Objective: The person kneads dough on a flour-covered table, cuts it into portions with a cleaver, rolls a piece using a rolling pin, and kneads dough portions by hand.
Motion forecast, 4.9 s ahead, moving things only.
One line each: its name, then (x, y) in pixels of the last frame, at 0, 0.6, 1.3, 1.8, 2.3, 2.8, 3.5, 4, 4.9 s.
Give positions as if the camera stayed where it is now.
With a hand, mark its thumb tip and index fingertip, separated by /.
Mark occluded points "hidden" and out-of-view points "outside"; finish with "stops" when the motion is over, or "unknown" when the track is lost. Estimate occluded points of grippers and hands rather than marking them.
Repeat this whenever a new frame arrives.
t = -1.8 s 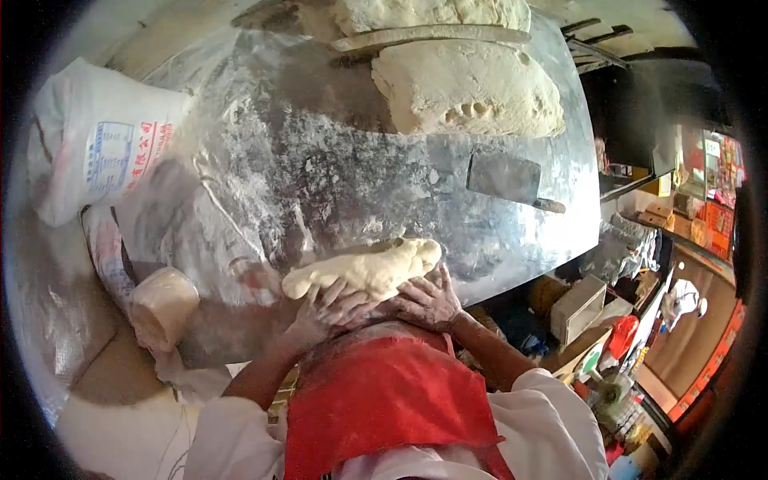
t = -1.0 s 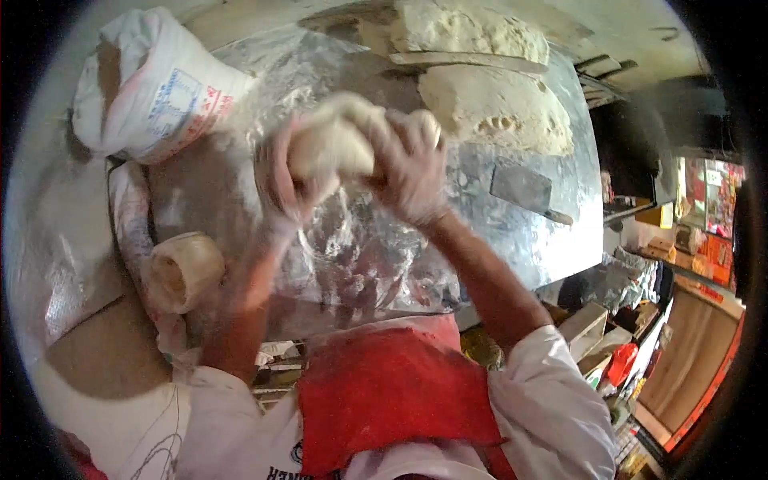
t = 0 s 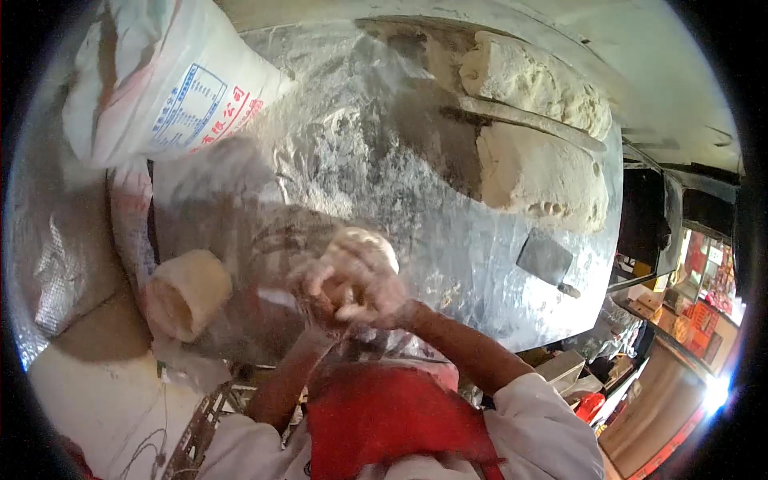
small lump of dough: (360, 254) (309, 198) (315, 174) (375, 305) (396, 229) (391, 302) (394, 237) (381, 307) (321, 178)
left hand: (343, 292)/(332, 274) (305, 170)/(298, 144) (307, 138)/(285, 115) (370, 301)/(358, 266) (396, 190)/(389, 163) (383, 302)/(385, 279) (394, 214)/(395, 189) (358, 326)/(343, 303) (298, 181)/(296, 166)
right hand: (338, 308)/(340, 237) (315, 205)/(310, 161) (321, 175)/(311, 125) (381, 316)/(377, 287) (395, 212)/(399, 176) (387, 343)/(383, 315) (395, 251)/(410, 206) (393, 339)/(393, 305) (356, 158)/(368, 136)

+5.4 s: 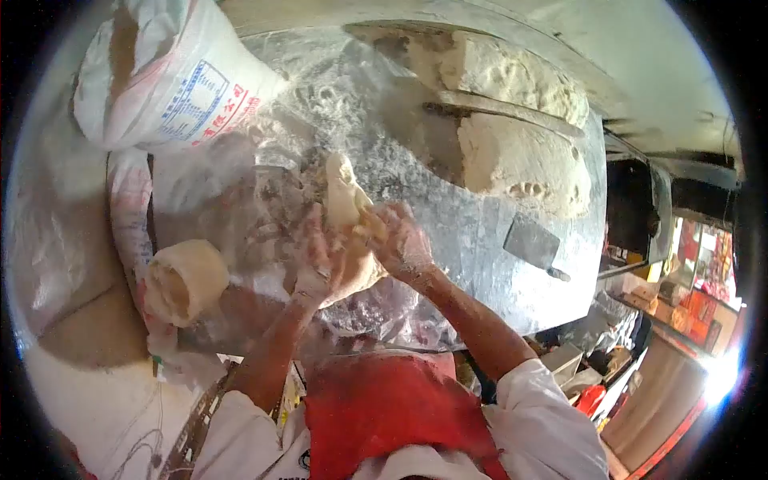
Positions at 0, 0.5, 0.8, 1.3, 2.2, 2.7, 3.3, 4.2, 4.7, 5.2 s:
small lump of dough: (349, 234) (356, 213) (365, 232) (348, 210) (359, 232) (343, 222) (333, 94) (308, 124) (410, 245) (447, 270)
left hand: (341, 248)/(317, 216) (323, 133)/(335, 124) (357, 199)/(356, 186) (353, 173)/(337, 146) (360, 229)/(347, 203) (295, 202)/(289, 188) (295, 146)/(305, 107) (295, 151)/(289, 123) (390, 256)/(401, 229) (367, 348)/(382, 328)
right hand: (362, 241)/(368, 207) (336, 146)/(353, 122) (353, 273)/(354, 247) (353, 187)/(353, 148) (363, 242)/(379, 192) (406, 261)/(382, 214) (334, 147)/(341, 88) (291, 184)/(299, 133) (410, 274)/(415, 240) (429, 298)/(449, 267)

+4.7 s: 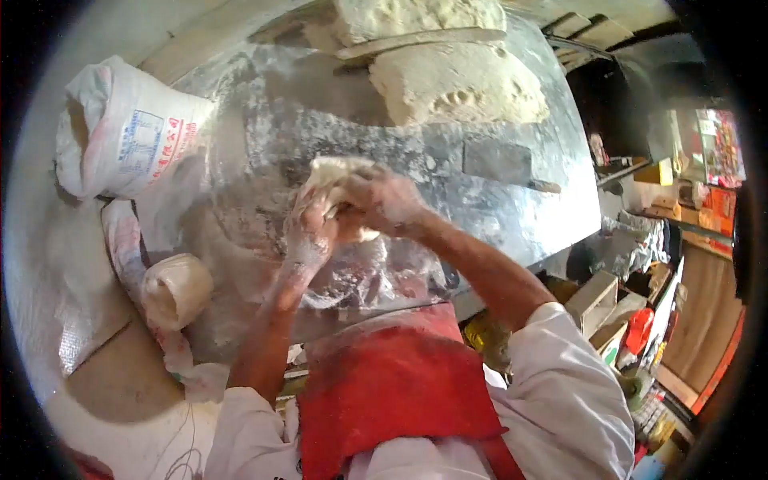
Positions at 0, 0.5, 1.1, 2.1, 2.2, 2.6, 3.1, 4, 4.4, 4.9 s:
small lump of dough: (342, 192) (402, 210) (301, 225) (288, 198) (288, 200) (286, 196) (286, 197) (344, 233) (306, 395) (294, 449)
cleaver with wooden handle: (504, 164) (504, 164) (504, 164) (421, 248) (391, 231) (401, 203) (395, 178) (497, 187) stops
left hand: (330, 210)/(330, 180) (345, 313)/(349, 287) (328, 259)/(302, 222) (312, 199)/(306, 175) (312, 200)/(306, 177) (310, 197)/(307, 174) (311, 195)/(306, 172) (247, 192)/(280, 158) (275, 467)/(337, 435) outside/(324, 465)
right hand: (350, 219)/(343, 184) (395, 246)/(403, 207) (410, 186)/(403, 159) (420, 274)/(434, 263) (387, 263)/(403, 258) (400, 233)/(411, 231) (398, 208)/(409, 204) (417, 282)/(416, 222) (382, 302)/(388, 227) (348, 337)/(331, 269)

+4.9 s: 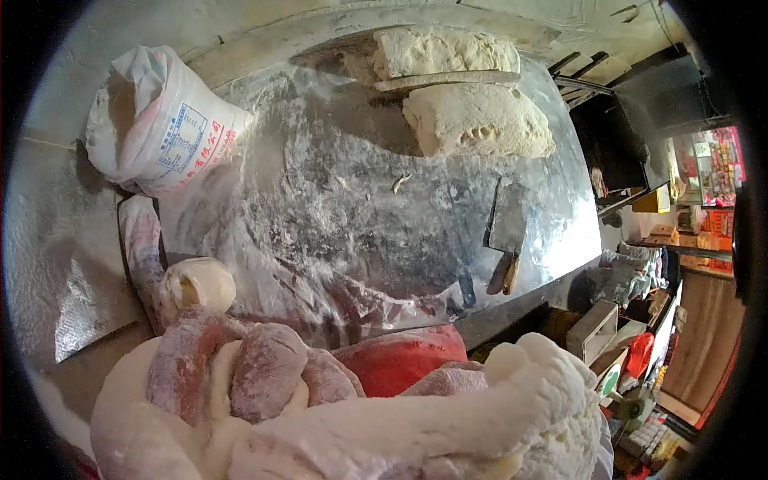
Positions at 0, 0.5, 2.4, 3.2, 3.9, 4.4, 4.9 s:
small lump of dough: (360, 426) (365, 195) (329, 185) (331, 178) (355, 241) (395, 170) (391, 168)
left hand: (340, 471)/(407, 427) (383, 223)/(376, 217) (317, 149)/(318, 152) (319, 142)/(308, 136) (347, 266)/(328, 236) (284, 264)/(258, 256) (157, 125)/(146, 104)
right hand: (410, 317)/(391, 262) (409, 231)/(413, 219) (339, 204)/(335, 156) (325, 176)/(326, 139) (364, 258)/(343, 231) (408, 172)/(414, 160) (418, 182)/(420, 166)

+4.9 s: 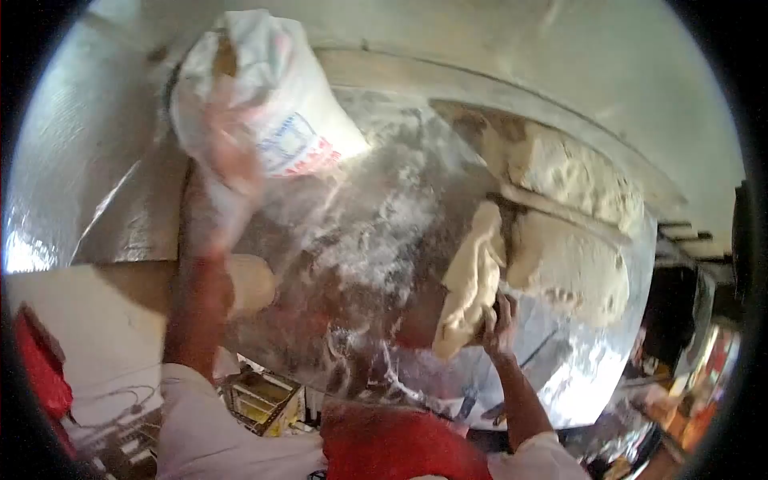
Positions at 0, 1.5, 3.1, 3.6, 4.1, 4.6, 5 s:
small lump of dough: (472, 278) (453, 277) (414, 309) (410, 298) (432, 285) (416, 304) (421, 261)
left hand: (253, 135)/(246, 105) (435, 296)/(425, 273) (431, 309)/(429, 275) (372, 234)/(389, 225) (423, 268)/(421, 241) (420, 321)/(416, 297) (428, 255)/(419, 229)
right hand: (487, 309)/(497, 291) (435, 320)/(454, 286) (421, 309)/(435, 280) (414, 323)/(428, 301) (431, 288)/(443, 254) (423, 331)/(437, 307) (420, 268)/(441, 231)

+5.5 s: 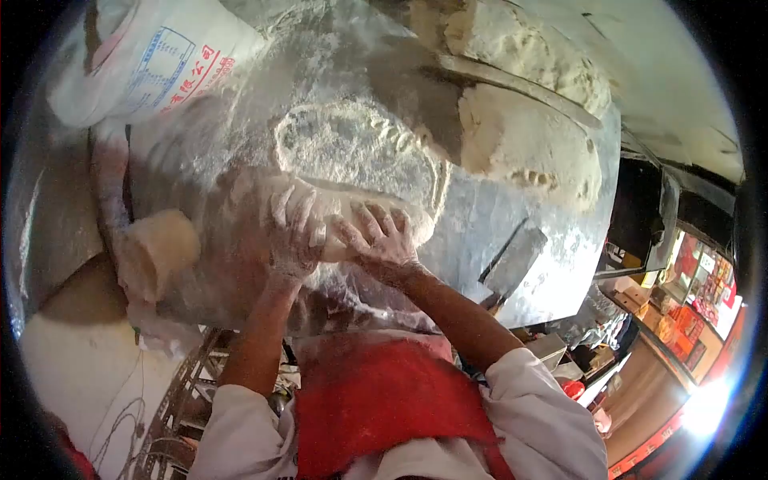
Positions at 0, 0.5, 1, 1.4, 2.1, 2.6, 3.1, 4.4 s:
small lump of dough: (342, 222) (333, 158) (347, 218) (369, 170) (358, 166) (361, 181) (379, 196) (349, 143)
left hand: (322, 222)/(317, 195) (301, 137)/(295, 123) (381, 209)/(369, 179) (365, 116)/(354, 95) (347, 107)/(335, 87) (360, 169)/(342, 141) (358, 184)/(351, 159) (351, 154)/(337, 126)
right hand: (346, 259)/(340, 216) (347, 159)/(358, 138) (370, 189)/(395, 158) (384, 132)/(391, 112) (354, 127)/(371, 91) (361, 174)/(367, 137) (368, 217)/(382, 163) (348, 179)/(369, 136)

